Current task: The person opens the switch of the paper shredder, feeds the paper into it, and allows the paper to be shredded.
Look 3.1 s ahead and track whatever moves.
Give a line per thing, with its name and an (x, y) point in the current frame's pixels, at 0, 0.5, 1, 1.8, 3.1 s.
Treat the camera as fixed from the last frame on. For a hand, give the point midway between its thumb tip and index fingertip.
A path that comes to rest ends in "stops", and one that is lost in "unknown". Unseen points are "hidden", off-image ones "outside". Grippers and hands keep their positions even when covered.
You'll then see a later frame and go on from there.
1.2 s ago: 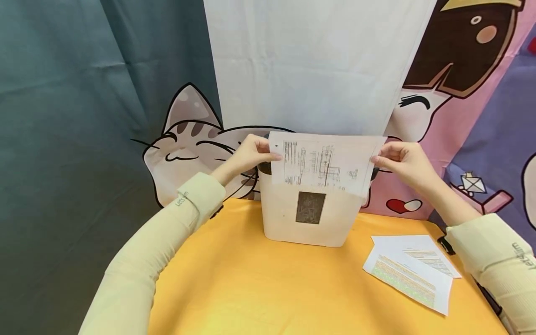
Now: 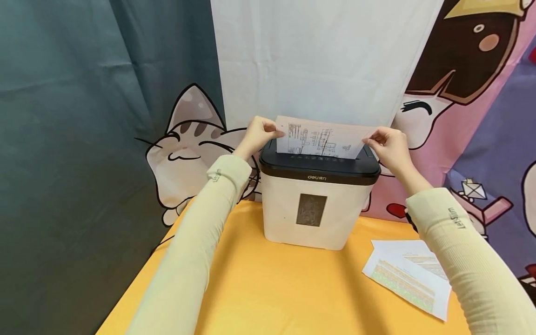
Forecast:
right hand: (366, 140) (364, 141) (362, 149) (359, 148) (367, 154)

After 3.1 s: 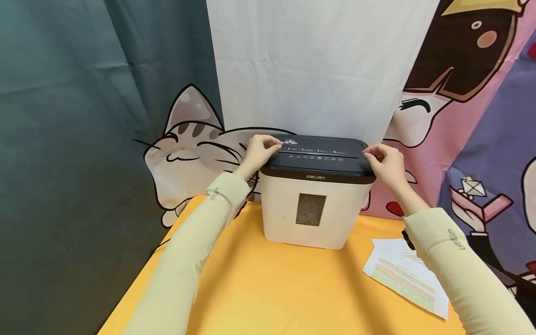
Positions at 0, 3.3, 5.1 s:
paper sheet with orange and green highlighted text: (405, 280) (405, 280) (386, 269)
left hand: (280, 144) (363, 266) (349, 260)

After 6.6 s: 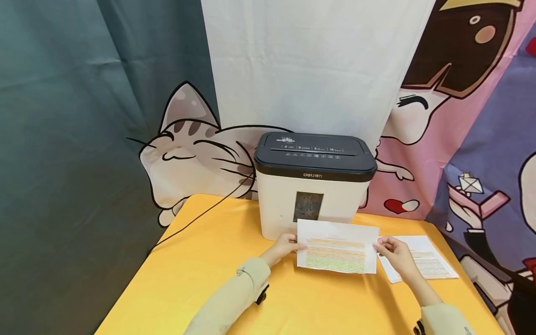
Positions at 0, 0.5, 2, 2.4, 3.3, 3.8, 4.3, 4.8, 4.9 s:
paper sheet with orange and green highlighted text: (337, 248) (325, 237) (315, 201) (312, 187) (319, 132) stops
left hand: (307, 247) (293, 238) (272, 201) (268, 189) (272, 135) (279, 128) stops
right hand: (377, 247) (360, 243) (362, 205) (363, 183) (370, 133) (367, 130) (363, 132) stops

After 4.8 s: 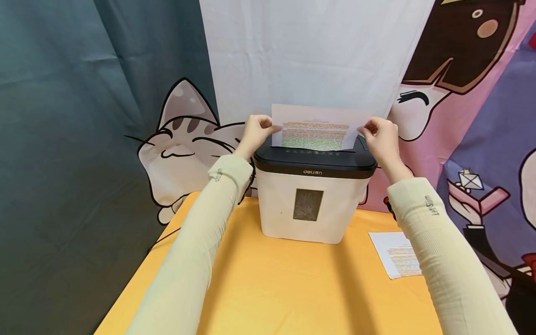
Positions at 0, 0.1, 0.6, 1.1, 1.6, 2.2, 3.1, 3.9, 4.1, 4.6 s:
paper sheet with orange and green highlighted text: (317, 128) (317, 127) (317, 128) (317, 133) (315, 139) (314, 142) hidden hidden hidden hidden
left hand: (277, 128) (277, 128) (278, 127) (277, 136) (276, 135) (277, 135) (276, 137) (271, 138) (270, 138) (273, 144)
right hand: (362, 128) (362, 127) (363, 128) (358, 137) (355, 145) (355, 146) (350, 145) (373, 145) (387, 149) (404, 163)

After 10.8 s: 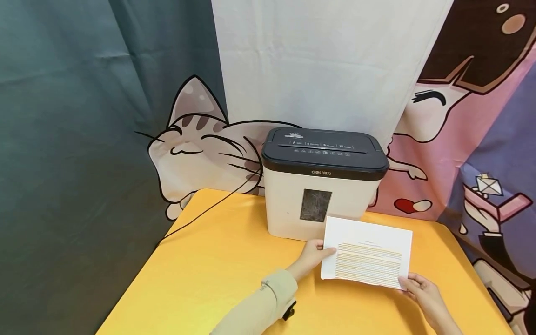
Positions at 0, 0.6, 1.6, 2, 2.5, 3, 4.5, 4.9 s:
paper sheet with orange highlighted text: (366, 253) (344, 243) (327, 215) (325, 191) (331, 158) (332, 127) (326, 134) (327, 132)
left hand: (336, 251) (312, 240) (289, 212) (288, 190) (289, 153) (281, 123) (284, 136) (286, 129)
right hand: (400, 279) (375, 253) (364, 221) (369, 201) (376, 163) (377, 131) (365, 141) (364, 142)

